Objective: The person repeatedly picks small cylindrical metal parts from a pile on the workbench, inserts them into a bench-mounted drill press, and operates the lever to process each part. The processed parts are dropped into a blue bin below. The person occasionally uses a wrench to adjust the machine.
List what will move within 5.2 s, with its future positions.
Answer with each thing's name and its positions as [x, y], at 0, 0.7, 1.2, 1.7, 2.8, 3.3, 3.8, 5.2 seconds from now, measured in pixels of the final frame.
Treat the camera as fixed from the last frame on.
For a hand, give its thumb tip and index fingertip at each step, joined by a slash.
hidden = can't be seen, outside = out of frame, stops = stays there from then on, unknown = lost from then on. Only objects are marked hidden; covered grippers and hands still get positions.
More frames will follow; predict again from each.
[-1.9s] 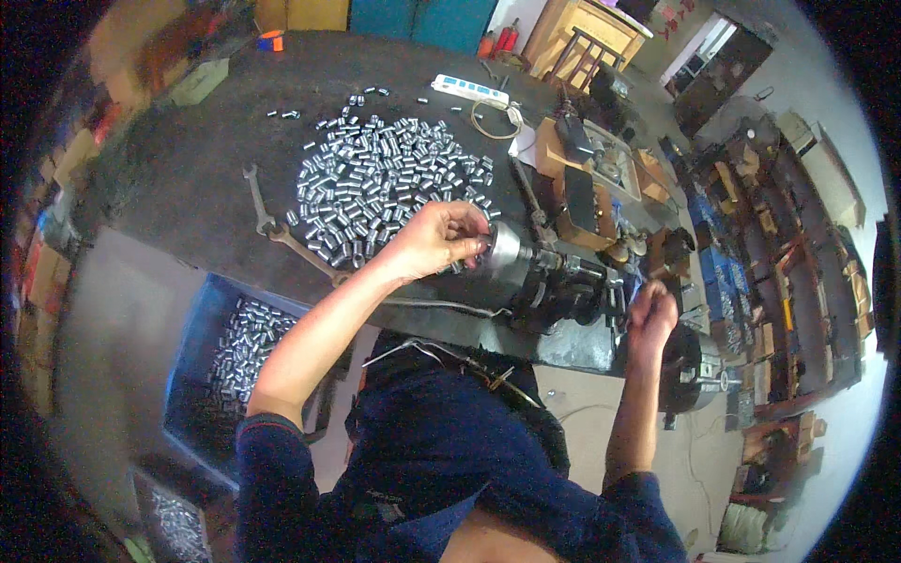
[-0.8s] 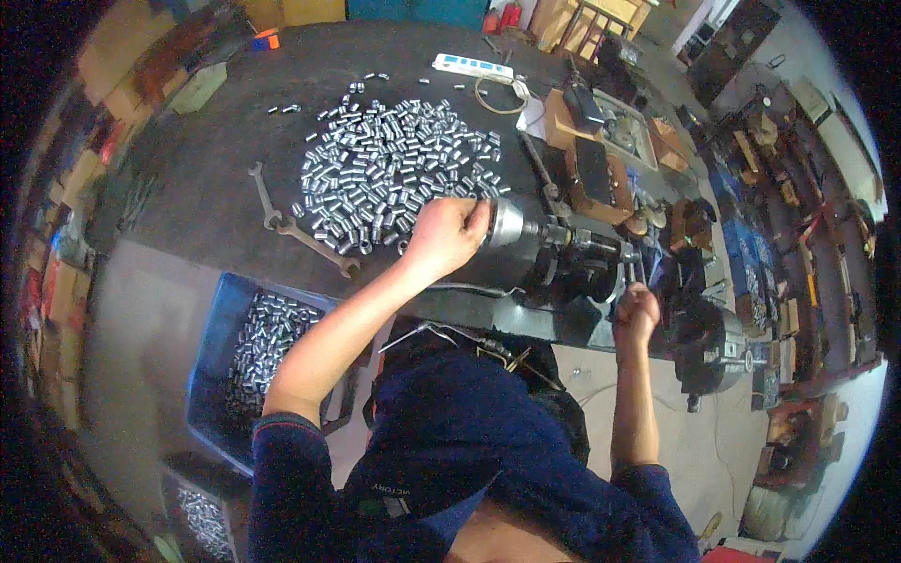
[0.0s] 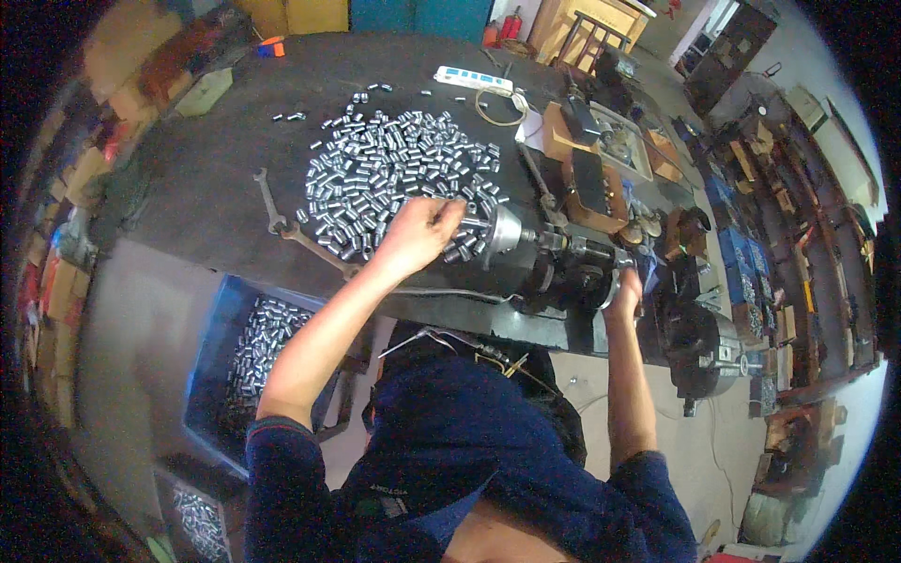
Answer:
metal crank handle: [622, 267] [626, 276] [626, 276] [628, 281] [630, 284] [628, 256] [624, 259] [625, 272]
small cylindrical metal part: hidden hidden [432, 225] [482, 227] [474, 229] [476, 225] [425, 228] hidden
left hand: [463, 207]/[452, 233] [329, 290]/[326, 284] [439, 240]/[438, 234] [482, 229]/[485, 221] [480, 219]/[468, 238] [478, 215]/[464, 232] [413, 220]/[403, 243] [477, 223]/[481, 218]
right hand: [626, 264]/[615, 267] [634, 290]/[622, 292] [625, 284]/[619, 285] [639, 299]/[632, 304] [656, 293]/[644, 297] [654, 229]/[644, 229] [630, 248]/[621, 249] [626, 283]/[621, 286]

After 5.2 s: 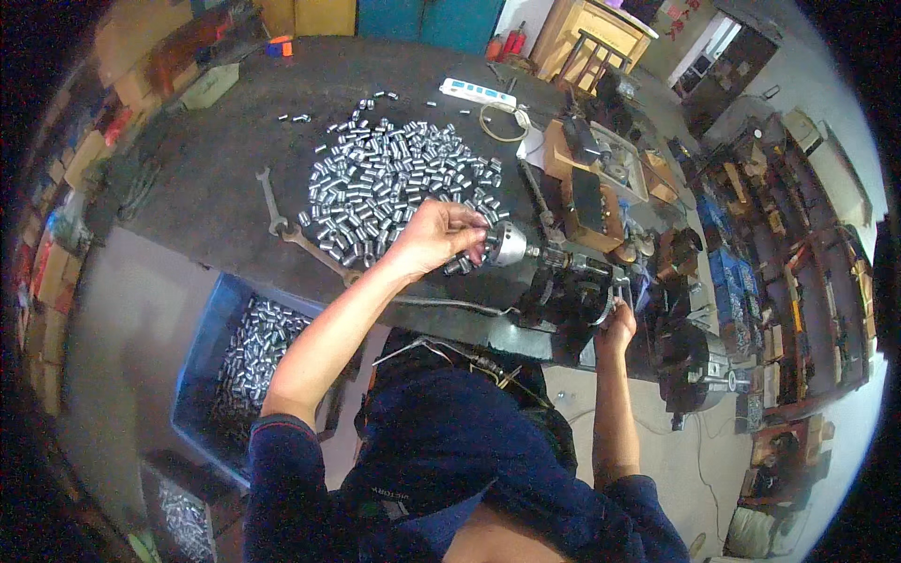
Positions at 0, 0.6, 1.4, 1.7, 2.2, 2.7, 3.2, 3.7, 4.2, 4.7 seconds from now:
metal crank handle: [619, 289] [634, 279] [633, 275] [629, 274] [618, 276] [620, 294] [636, 288] [619, 294] [623, 297] [622, 269]
small cylindrical metal part: [486, 235] [486, 241] [488, 240] [491, 240] [485, 241] [367, 270] hidden hidden hidden hidden
left hand: [483, 236]/[487, 231] [485, 232]/[485, 236] [490, 235]/[478, 248] [491, 237]/[480, 246] [485, 233]/[469, 247] [357, 264]/[351, 284] [361, 299]/[357, 289] [451, 262]/[453, 256] [487, 239]/[492, 233] [491, 228]/[478, 248]
right hand: [619, 299]/[615, 302] [663, 256]/[656, 263] [660, 250]/[652, 255] [659, 252]/[649, 252] [624, 268]/[613, 269] [631, 304]/[624, 313] [672, 276]/[659, 275] [625, 309]/[617, 311] [636, 316]/[629, 319] [645, 245]/[638, 244]

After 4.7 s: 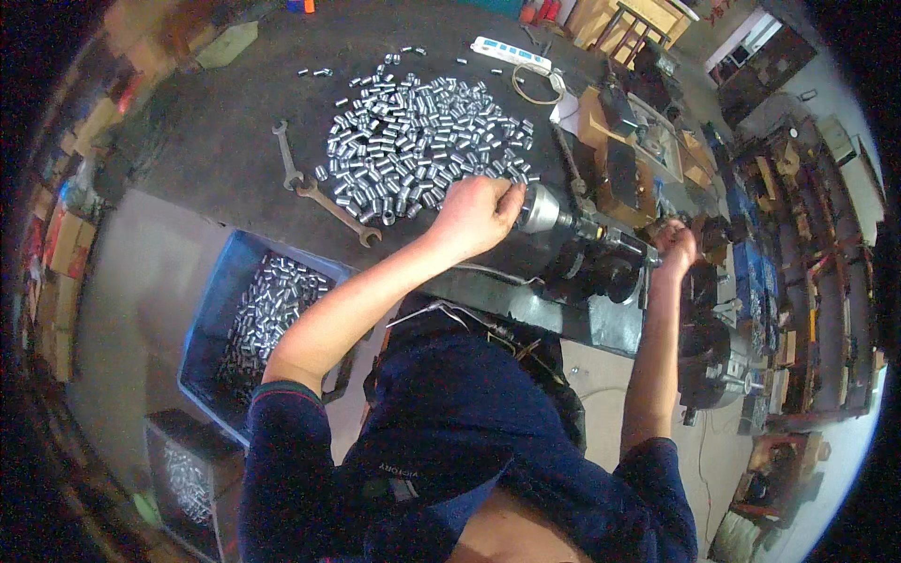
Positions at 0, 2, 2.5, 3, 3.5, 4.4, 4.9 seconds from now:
metal crank handle: [655, 251] [654, 285] [655, 261] [648, 278] [652, 275] [664, 282] [670, 282]
left hand: [526, 191]/[509, 210] [502, 185]/[482, 208] [291, 291]/[280, 291] [459, 230]/[467, 214] [466, 226]/[462, 218] [522, 204]/[528, 199] [518, 200]/[522, 206]
right hand: [680, 229]/[673, 227] [683, 300]/[671, 302] [694, 243]/[685, 239] [655, 295]/[645, 295] [656, 293]/[646, 294] [674, 305]/[666, 303] [696, 286]/[686, 285]

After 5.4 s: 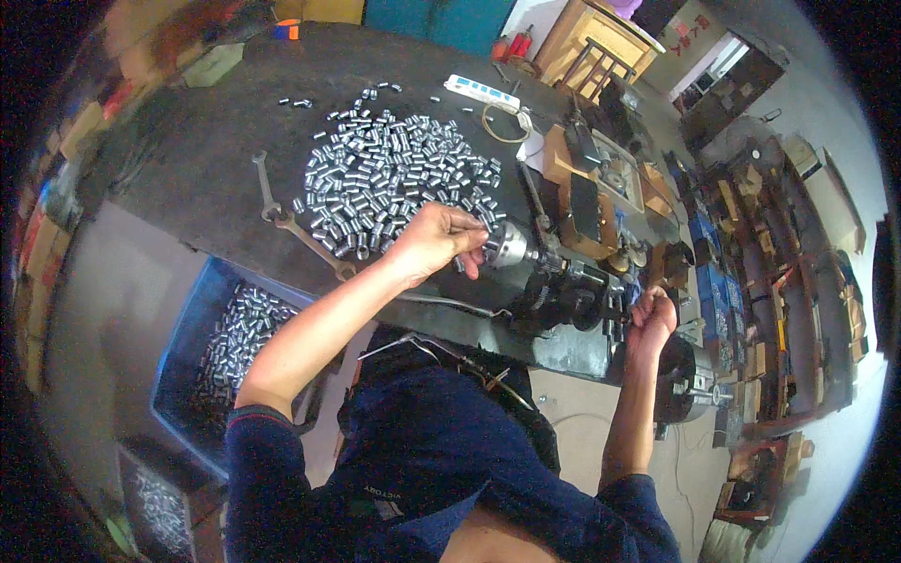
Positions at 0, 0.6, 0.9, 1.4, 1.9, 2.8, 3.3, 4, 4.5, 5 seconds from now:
metal crank handle: [632, 300] [616, 284] [614, 302] [627, 288] [611, 295] [604, 285] [614, 310] [614, 305] [618, 312] [630, 297]
left hand: [485, 235]/[487, 245] [489, 233]/[482, 248] [493, 230]/[477, 250] [491, 230]/[478, 245] [492, 230]/[475, 254] [276, 296]/[272, 314] [412, 254]/[414, 244] [483, 241]/[489, 233] stops
right hand: [662, 292]/[653, 294] [630, 253]/[622, 253] [616, 317]/[612, 318] [659, 266]/[651, 268] [609, 296]/[606, 300] [630, 262]/[619, 262] [637, 329]/[622, 331] [618, 321]/[612, 322] [641, 321]/[631, 326] [665, 279]/[654, 285]

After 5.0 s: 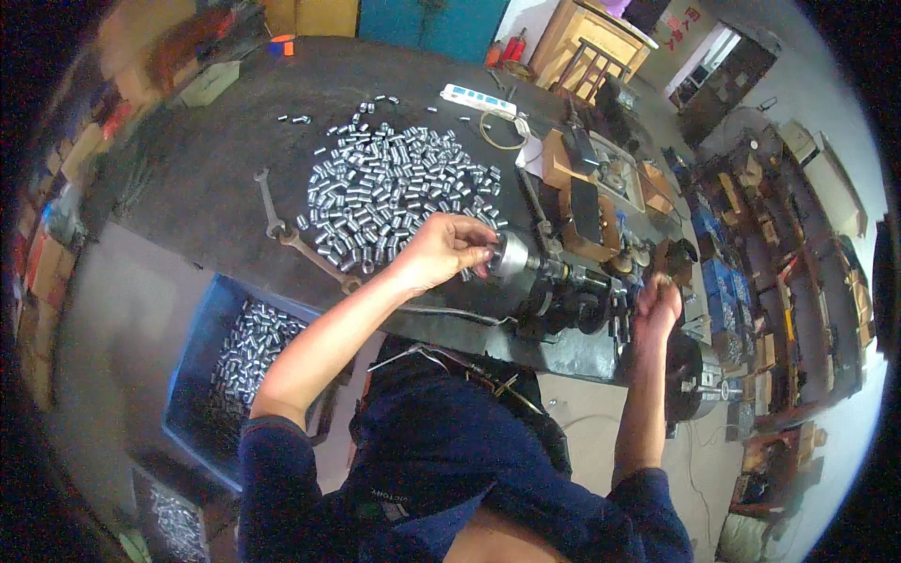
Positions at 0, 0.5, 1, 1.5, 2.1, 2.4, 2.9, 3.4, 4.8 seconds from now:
metal crank handle: [635, 297] [618, 303] [633, 299] [633, 308] [637, 307] [616, 301] [625, 321] stops
small cylindrical metal part: [493, 252] [491, 248] [485, 252] [490, 251] [489, 249] [484, 249] [422, 297] [378, 358] [384, 365]
left hand: [491, 250]/[495, 244] [494, 236]/[471, 257] [488, 241]/[469, 263] [489, 239]/[470, 259] [488, 235]/[474, 254] [488, 236]/[472, 263] [413, 296]/[419, 286] [374, 366]/[381, 348] [387, 370]/[383, 355]
right hand: [669, 278]/[658, 284] [622, 320]/[617, 325] [667, 283]/[657, 286] [668, 305]/[656, 315] [671, 298]/[662, 304] [618, 311]/[612, 315] [652, 350]/[643, 347] [461, 382]/[463, 363] [484, 392]/[485, 385]

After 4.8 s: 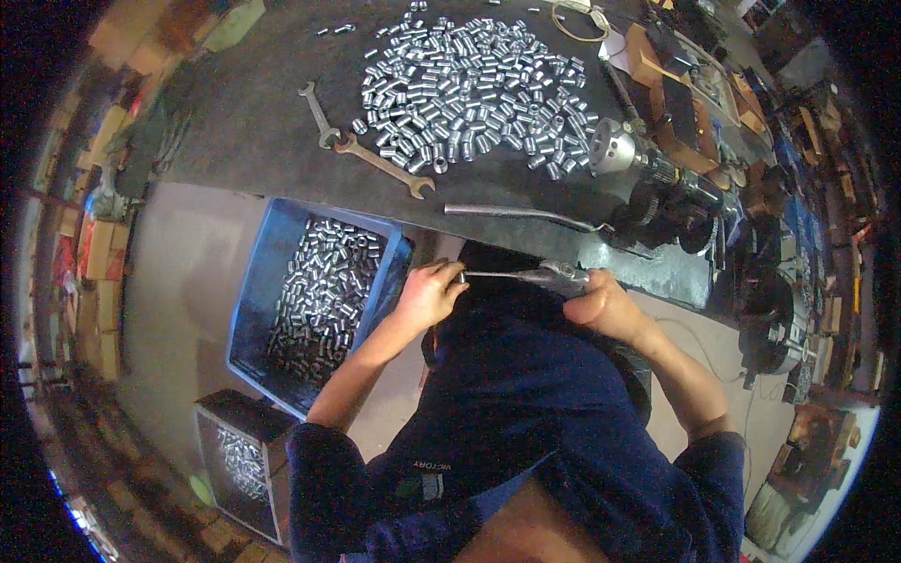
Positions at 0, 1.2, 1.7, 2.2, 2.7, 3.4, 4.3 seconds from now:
metal crank handle: [732, 232] [732, 232] [732, 232] [732, 232] [732, 232] [732, 232] [725, 214]
metal air blow gun with long nozzle: [558, 279] [610, 277] [583, 209] [610, 219] [665, 256] [429, 177] [468, 228]
small cylindrical metal part: [460, 277] [465, 263] [445, 216] hidden hidden hidden hidden
left hand: [464, 282]/[459, 265] [469, 273]/[465, 254] [455, 228]/[448, 210] [489, 169]/[476, 166] [493, 177]/[478, 164] [477, 177]/[478, 164] [509, 245]/[491, 234]
right hand: [572, 310]/[574, 302] [610, 308]/[597, 283] [605, 246]/[612, 237] [618, 242]/[634, 241] [651, 286]/[657, 274] [537, 308]/[525, 216] [717, 218]/[710, 200]

